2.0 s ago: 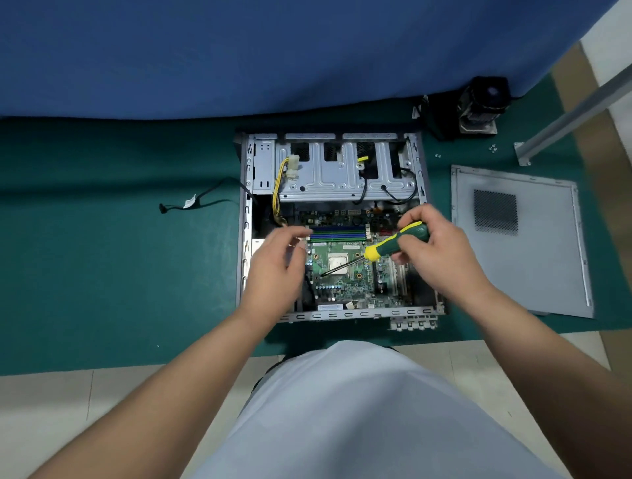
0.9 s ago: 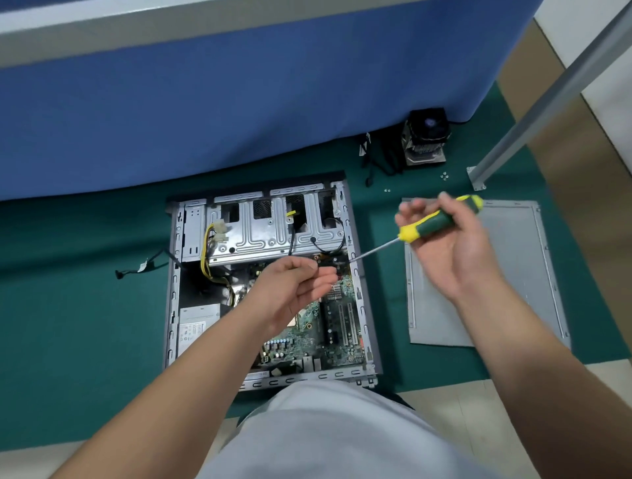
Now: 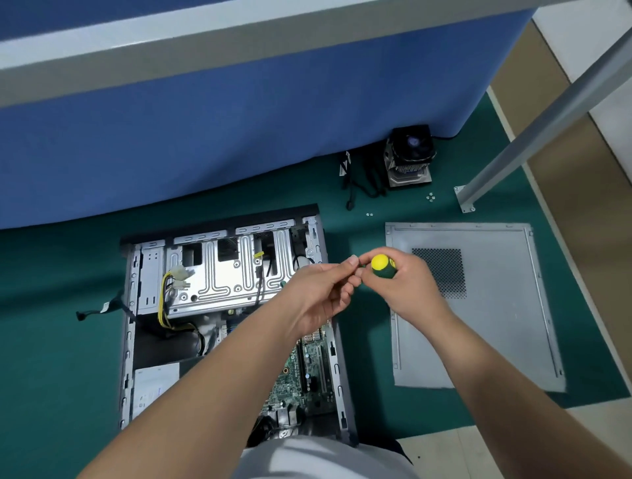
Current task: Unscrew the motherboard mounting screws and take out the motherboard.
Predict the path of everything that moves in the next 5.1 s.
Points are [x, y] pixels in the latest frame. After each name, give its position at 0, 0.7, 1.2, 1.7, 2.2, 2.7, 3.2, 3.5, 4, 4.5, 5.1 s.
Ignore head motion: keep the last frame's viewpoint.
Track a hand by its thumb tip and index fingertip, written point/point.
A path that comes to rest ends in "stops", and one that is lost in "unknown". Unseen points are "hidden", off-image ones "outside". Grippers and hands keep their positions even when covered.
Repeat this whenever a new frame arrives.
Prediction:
green and yellow screwdriver: [383, 269] [383, 201] [386, 197] [348, 267] [299, 347] [305, 358] [312, 337] [299, 349] [315, 371] [300, 408] [304, 405]
small silver screw: [358, 267] hidden hidden hidden [366, 221] stops
left hand: [358, 258]/[364, 274] [317, 221]/[314, 196] [317, 221]/[316, 198] [335, 310]/[339, 309] [212, 345]/[219, 317] [195, 353]/[199, 322] [193, 353]/[200, 329] [198, 355]/[201, 342] [197, 356]/[198, 348] stops
right hand: [359, 272]/[359, 266] [386, 210]/[385, 210] [378, 204]/[384, 199] [354, 227]/[356, 221] [295, 338]/[309, 318] [302, 361]/[311, 339] [309, 346]/[312, 322] [296, 351]/[304, 326] [314, 375]/[322, 350] [298, 412]/[302, 386] [299, 408]/[308, 384]

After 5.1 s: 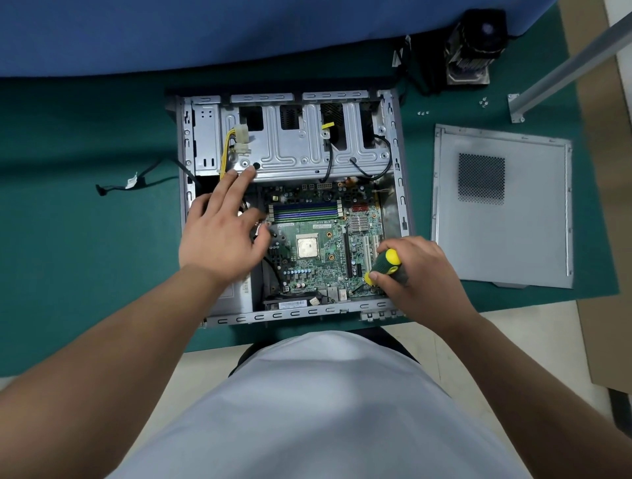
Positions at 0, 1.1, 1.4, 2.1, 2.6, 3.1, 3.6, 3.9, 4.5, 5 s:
green and yellow screwdriver: [376, 273] [376, 275] [379, 286] [376, 293] [372, 290] [378, 275] [380, 278] [378, 279] [372, 289] [380, 286]
left hand: [265, 224]/[257, 226] [264, 224]/[257, 226] [265, 224]/[258, 227] [265, 223]/[258, 228] [265, 231]/[259, 216] [270, 256]/[265, 229] stops
right hand: [371, 274]/[380, 254] [374, 277]/[379, 258] [387, 292]/[378, 283] [380, 295]/[386, 279] [371, 281]/[387, 270] [370, 280]/[379, 263] [373, 280]/[376, 258] [374, 280]/[375, 261] [377, 288]/[358, 265] [379, 285]/[369, 262]

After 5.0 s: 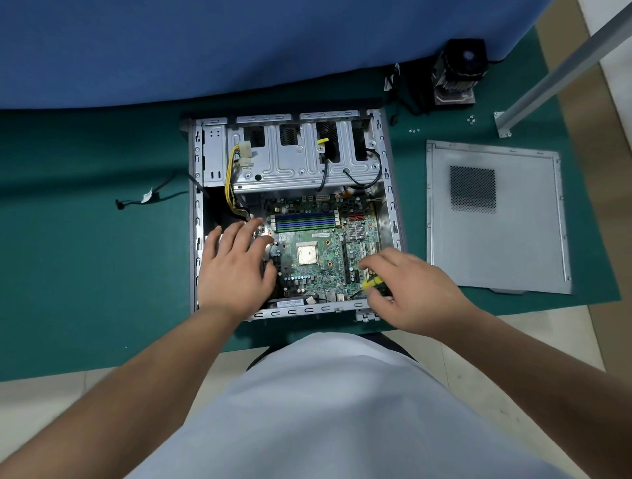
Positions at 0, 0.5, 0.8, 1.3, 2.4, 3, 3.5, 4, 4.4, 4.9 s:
green and yellow screwdriver: [371, 283] [374, 282] [374, 283] [377, 284] [417, 223] [494, 155] [457, 142] [463, 129] [442, 113] [432, 115]
small silver screw: hidden hidden hidden hidden [349, 228] [373, 194] [425, 145] [441, 126] hidden hidden
left hand: [267, 260]/[263, 241] [265, 260]/[263, 241] [265, 260]/[263, 242] [266, 260]/[263, 244] [334, 233]/[343, 228] [368, 194]/[366, 190] [427, 145]/[435, 151] [426, 109]/[431, 119] [390, 117]/[385, 98] [387, 121]/[382, 103]
right hand: [370, 282]/[361, 262] [385, 284]/[372, 270] [387, 287]/[378, 278] [390, 287]/[380, 278] [443, 225]/[439, 211] [489, 133]/[499, 131] [427, 148]/[428, 143] [445, 124]/[443, 135] [436, 123]/[437, 128] [429, 126]/[432, 129]

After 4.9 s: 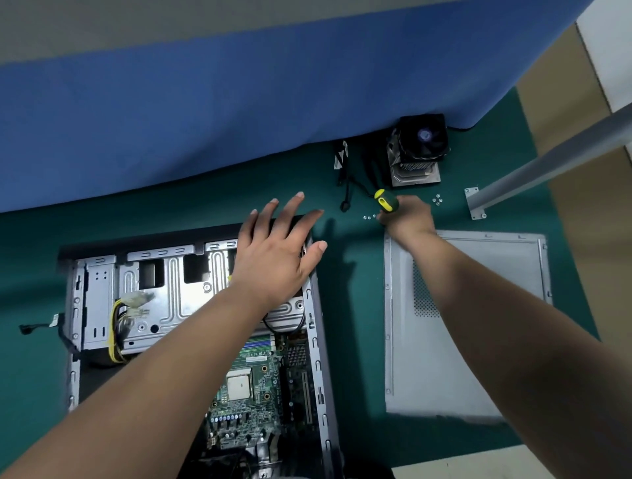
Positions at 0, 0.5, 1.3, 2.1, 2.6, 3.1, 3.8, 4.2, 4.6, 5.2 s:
green and yellow screwdriver: [387, 202] [378, 278] [279, 423] [300, 467] [304, 461] [309, 474] outside outside outside outside
left hand: [315, 243]/[312, 214] [338, 295]/[338, 264] [180, 400]/[185, 361] [160, 401]/[162, 353] [158, 402]/[161, 353] [157, 403]/[161, 354] [155, 404]/[162, 355] [155, 405]/[163, 358] [155, 404]/[164, 359] [155, 405]/[166, 367]
right hand: [385, 215]/[388, 218] [378, 228]/[374, 228] [282, 412]/[286, 378] [298, 471]/[297, 431] [302, 467]/[301, 430] outside/[302, 460] outside outside outside outside

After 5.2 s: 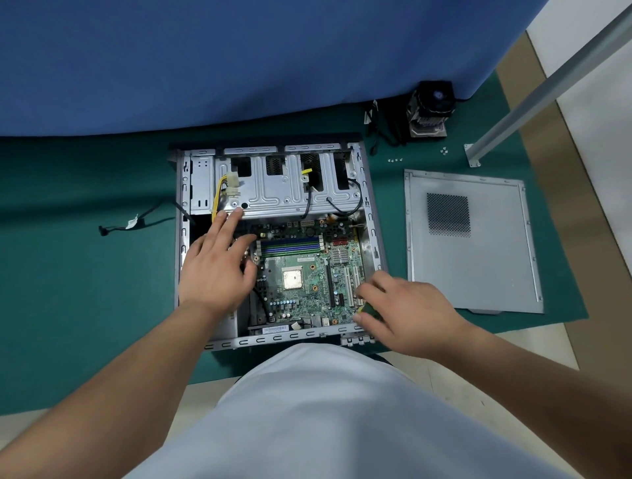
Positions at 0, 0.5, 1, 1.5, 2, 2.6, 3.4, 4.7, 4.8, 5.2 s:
green and yellow screwdriver: [365, 309] [363, 306] [365, 309] [366, 312] [368, 306] [366, 314] [367, 307] [369, 306] [370, 304] [382, 255]
left hand: [247, 259]/[250, 239] [248, 259]/[249, 253] [249, 259]/[248, 262] [250, 259]/[250, 260] [251, 258]/[250, 258] [250, 257]/[249, 261] [248, 258]/[250, 259] [250, 259]/[251, 258] [251, 257]/[254, 251] [300, 264]/[307, 253]
right hand: [365, 315]/[361, 302] [366, 312]/[360, 296] [369, 314]/[362, 297] [373, 312]/[366, 307] [377, 302]/[371, 300] [371, 310]/[366, 306] [362, 305]/[355, 287] [377, 309]/[365, 297] [376, 307]/[365, 294] [403, 254]/[401, 240]

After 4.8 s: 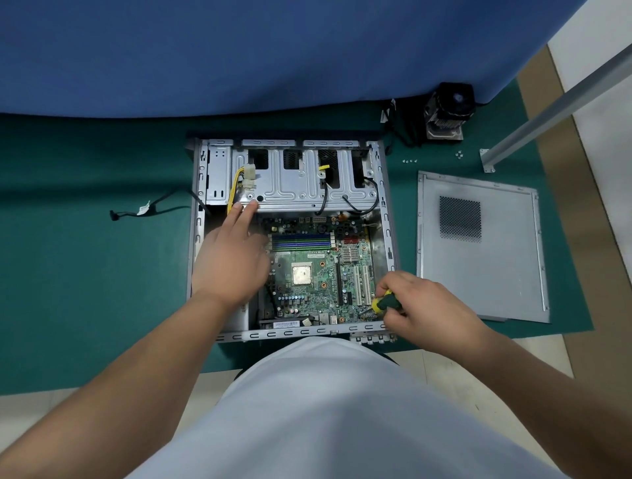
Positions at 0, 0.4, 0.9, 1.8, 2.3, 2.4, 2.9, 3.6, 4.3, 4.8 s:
green and yellow screwdriver: [382, 304] [398, 256] [401, 250] [434, 214] [438, 197] [447, 188] [437, 149] [451, 159] [363, 212] [332, 238]
small silver screw: hidden [340, 265] [339, 250] [404, 226] [416, 204] [427, 189] [422, 174] [418, 160] stops
left hand: [265, 251]/[267, 245] [313, 260]/[321, 249] [330, 255]/[335, 250] [398, 230]/[402, 220] [399, 202]/[403, 193] [384, 185]/[390, 172] [341, 161]/[334, 132] [342, 160]/[334, 131] [253, 226]/[263, 202] [236, 226]/[243, 190]
right hand: [388, 307]/[378, 294] [419, 256]/[419, 242] [427, 251]/[432, 238] [408, 223]/[414, 219] [417, 202]/[418, 203] [430, 185]/[430, 189] [428, 158]/[431, 160] [435, 146]/[440, 150] [368, 186]/[372, 180] [338, 233]/[345, 215]

